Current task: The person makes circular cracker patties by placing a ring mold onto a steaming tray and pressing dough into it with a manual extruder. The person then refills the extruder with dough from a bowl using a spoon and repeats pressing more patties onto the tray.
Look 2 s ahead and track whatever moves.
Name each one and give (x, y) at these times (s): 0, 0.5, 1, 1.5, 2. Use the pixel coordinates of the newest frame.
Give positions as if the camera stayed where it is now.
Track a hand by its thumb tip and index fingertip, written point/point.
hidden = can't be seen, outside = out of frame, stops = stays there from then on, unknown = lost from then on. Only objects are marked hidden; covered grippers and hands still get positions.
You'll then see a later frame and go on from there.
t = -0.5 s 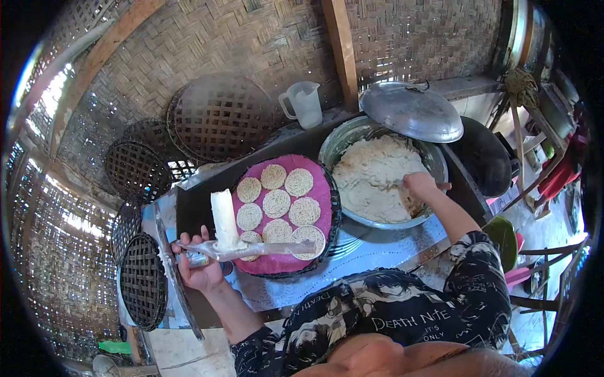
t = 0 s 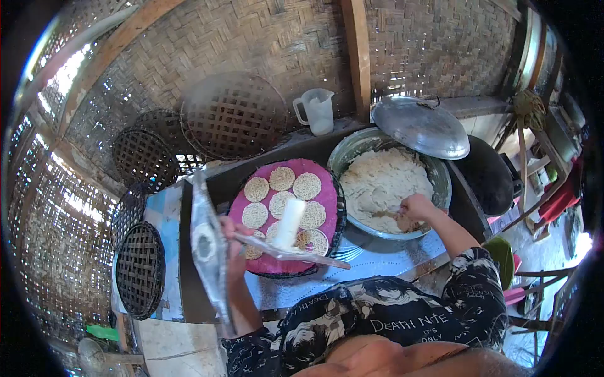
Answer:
metal manual dough extruder: (213, 248) (338, 223) (341, 225) (343, 223) (326, 215)
long flat dough spoon with wooden handle: (394, 213) (404, 187) (406, 214) (406, 188) (408, 169)
left hand: (241, 238)/(231, 226) (350, 225)/(341, 200) (344, 218)/(343, 200) (352, 221)/(347, 202) (324, 198)/(330, 189)
right hand: (401, 212)/(404, 210) (430, 195)/(423, 190) (371, 233)/(366, 227) (411, 202)/(415, 196) (415, 179)/(421, 169)

